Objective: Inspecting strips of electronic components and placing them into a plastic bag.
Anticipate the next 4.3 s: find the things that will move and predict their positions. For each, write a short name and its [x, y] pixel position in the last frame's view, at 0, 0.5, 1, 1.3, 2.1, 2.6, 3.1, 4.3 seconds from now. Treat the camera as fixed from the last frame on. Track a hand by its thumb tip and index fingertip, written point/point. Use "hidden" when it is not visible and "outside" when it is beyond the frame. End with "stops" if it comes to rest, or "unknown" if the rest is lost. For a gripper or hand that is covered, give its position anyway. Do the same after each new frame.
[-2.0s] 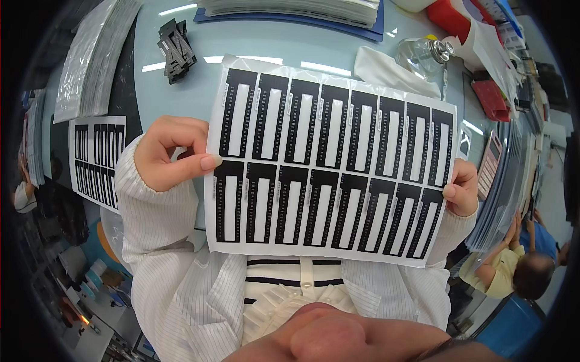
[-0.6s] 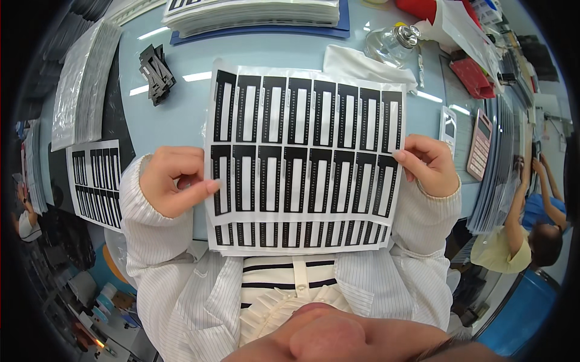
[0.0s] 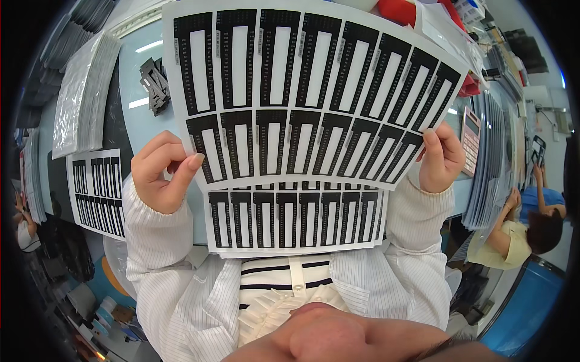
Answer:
right hand: [427, 133]/[424, 131] [432, 131]/[428, 118] [433, 135]/[426, 125] stops

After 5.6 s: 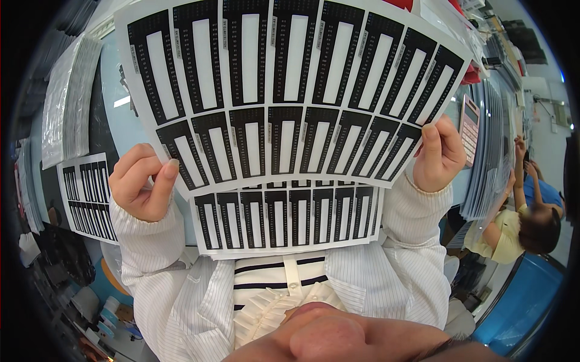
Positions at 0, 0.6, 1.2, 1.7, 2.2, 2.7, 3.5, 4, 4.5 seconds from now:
white sheet of black strips: [290, 105] [290, 105] [290, 105] [289, 104] [288, 105] [289, 105] [286, 103] [294, 107] [307, 106]
right hand: [425, 126]/[425, 126] [424, 126]/[423, 126] [427, 127]/[423, 124] [423, 126]/[423, 125] [424, 126]/[421, 123] [426, 127]/[422, 121] [421, 125]/[421, 122] [418, 127]/[418, 125] [413, 129]/[413, 127]

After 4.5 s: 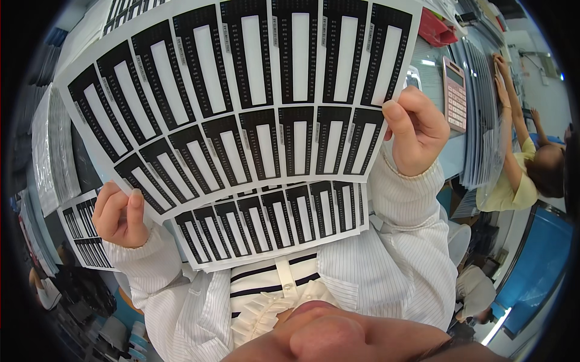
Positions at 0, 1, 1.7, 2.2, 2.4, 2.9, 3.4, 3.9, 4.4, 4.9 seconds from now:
white sheet of black strips: [253, 109] [242, 114] [242, 129] [245, 142] [249, 139] [249, 138] [253, 138] [241, 143] [252, 135] [256, 135]
black slotted strip: [145, 184] [146, 188] [160, 199] [177, 199] [166, 174] [167, 174] [180, 195] [177, 198] [173, 196] [178, 198]
left hand: [137, 190]/[134, 196] [138, 193]/[134, 196] [150, 202]/[139, 209] [206, 233]/[177, 194] [233, 214]/[220, 193] [230, 212]/[222, 204] [131, 151]/[130, 166] [155, 161]/[150, 178] [147, 153]/[153, 171] [150, 156]/[158, 171]
right hand: [382, 107]/[382, 104] [384, 109]/[384, 103] [371, 107]/[368, 104] [342, 113]/[340, 114] [348, 113]/[347, 113] [349, 112]/[349, 112] [350, 111]/[350, 111] [350, 113]/[351, 118] [383, 97]/[381, 105] [393, 94]/[388, 104]

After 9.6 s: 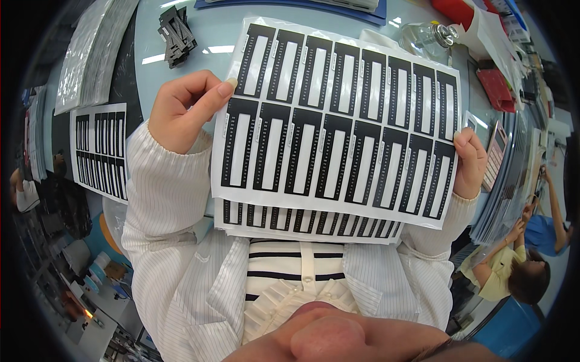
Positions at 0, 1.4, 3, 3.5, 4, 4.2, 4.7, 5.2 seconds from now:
white sheet of black strips: [346, 117] [345, 119] [346, 121] [334, 121] [345, 121] stops
black slotted strip: [238, 143] [236, 149] [239, 145] [219, 147] [251, 143] [252, 143] [248, 143] [263, 141]
left hand: [227, 85]/[218, 107] [220, 92]/[211, 111] [209, 85]/[199, 107] unknown
right hand: [459, 137]/[454, 144] [459, 137]/[455, 146] [454, 136]/[449, 147] [447, 136]/[440, 146] [445, 136]/[439, 149] [442, 136]/[437, 148] [440, 137]/[436, 149] [432, 136]/[429, 148]

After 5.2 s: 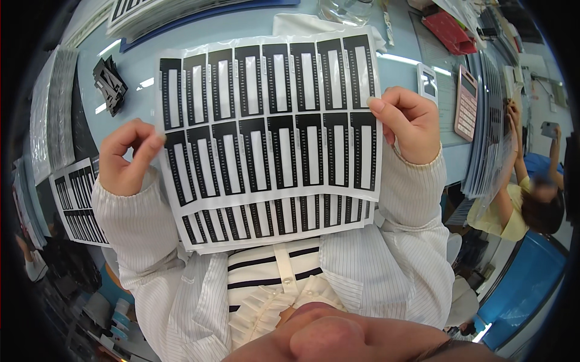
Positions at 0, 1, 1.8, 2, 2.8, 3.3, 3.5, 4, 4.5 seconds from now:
white sheet of black strips: [266, 117] [260, 116] [262, 123] [264, 123] [264, 122] [255, 126] [257, 125] [256, 132] [260, 143]
black slotted strip: [179, 168] [173, 164] [155, 219] [97, 195] [110, 83] stops
left hand: [159, 138]/[154, 143] [162, 155]/[157, 126] [142, 211]/[138, 203] [88, 177]/[84, 165] [100, 85]/[91, 75] [144, 116]/[143, 129] [158, 132]/[147, 143] [147, 134]/[138, 153] [146, 150]/[137, 162]
right hand: [375, 102]/[377, 116] [371, 101]/[375, 113] [366, 103]/[369, 114] [364, 103]/[370, 115] [366, 101]/[370, 112] [364, 101]/[368, 112] [364, 101]/[368, 113] [378, 107]/[383, 121] [387, 138]/[393, 143]

